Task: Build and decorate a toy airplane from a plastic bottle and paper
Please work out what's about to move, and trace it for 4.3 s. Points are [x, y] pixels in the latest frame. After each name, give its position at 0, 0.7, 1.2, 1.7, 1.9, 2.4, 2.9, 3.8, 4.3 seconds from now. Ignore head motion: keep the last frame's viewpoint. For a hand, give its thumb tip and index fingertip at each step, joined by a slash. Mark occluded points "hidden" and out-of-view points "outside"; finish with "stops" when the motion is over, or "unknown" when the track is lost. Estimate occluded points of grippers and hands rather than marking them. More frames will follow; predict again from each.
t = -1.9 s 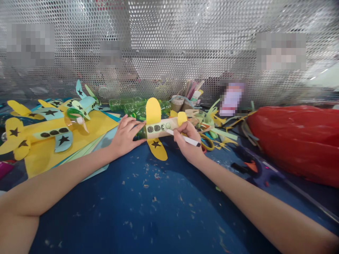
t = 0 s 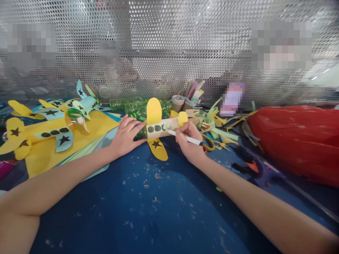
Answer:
white marker with black end: [186, 138] [186, 138] [186, 137] [186, 137] [186, 138] [191, 129] [184, 134] [175, 139] [176, 137]
left hand: [147, 140]/[146, 123] [147, 140]/[146, 123] [147, 140]/[146, 123] [147, 140]/[146, 123] [147, 140]/[146, 123] [141, 132]/[144, 117] [145, 136]/[147, 123] [147, 140]/[154, 128] [147, 140]/[154, 129]
right hand: [176, 131]/[182, 135] [177, 131]/[183, 135] [176, 129]/[182, 134] [176, 130]/[181, 134] [176, 129]/[182, 134] [185, 122]/[181, 121] [175, 128]/[175, 126] [170, 136]/[168, 133] [172, 134]/[175, 135]

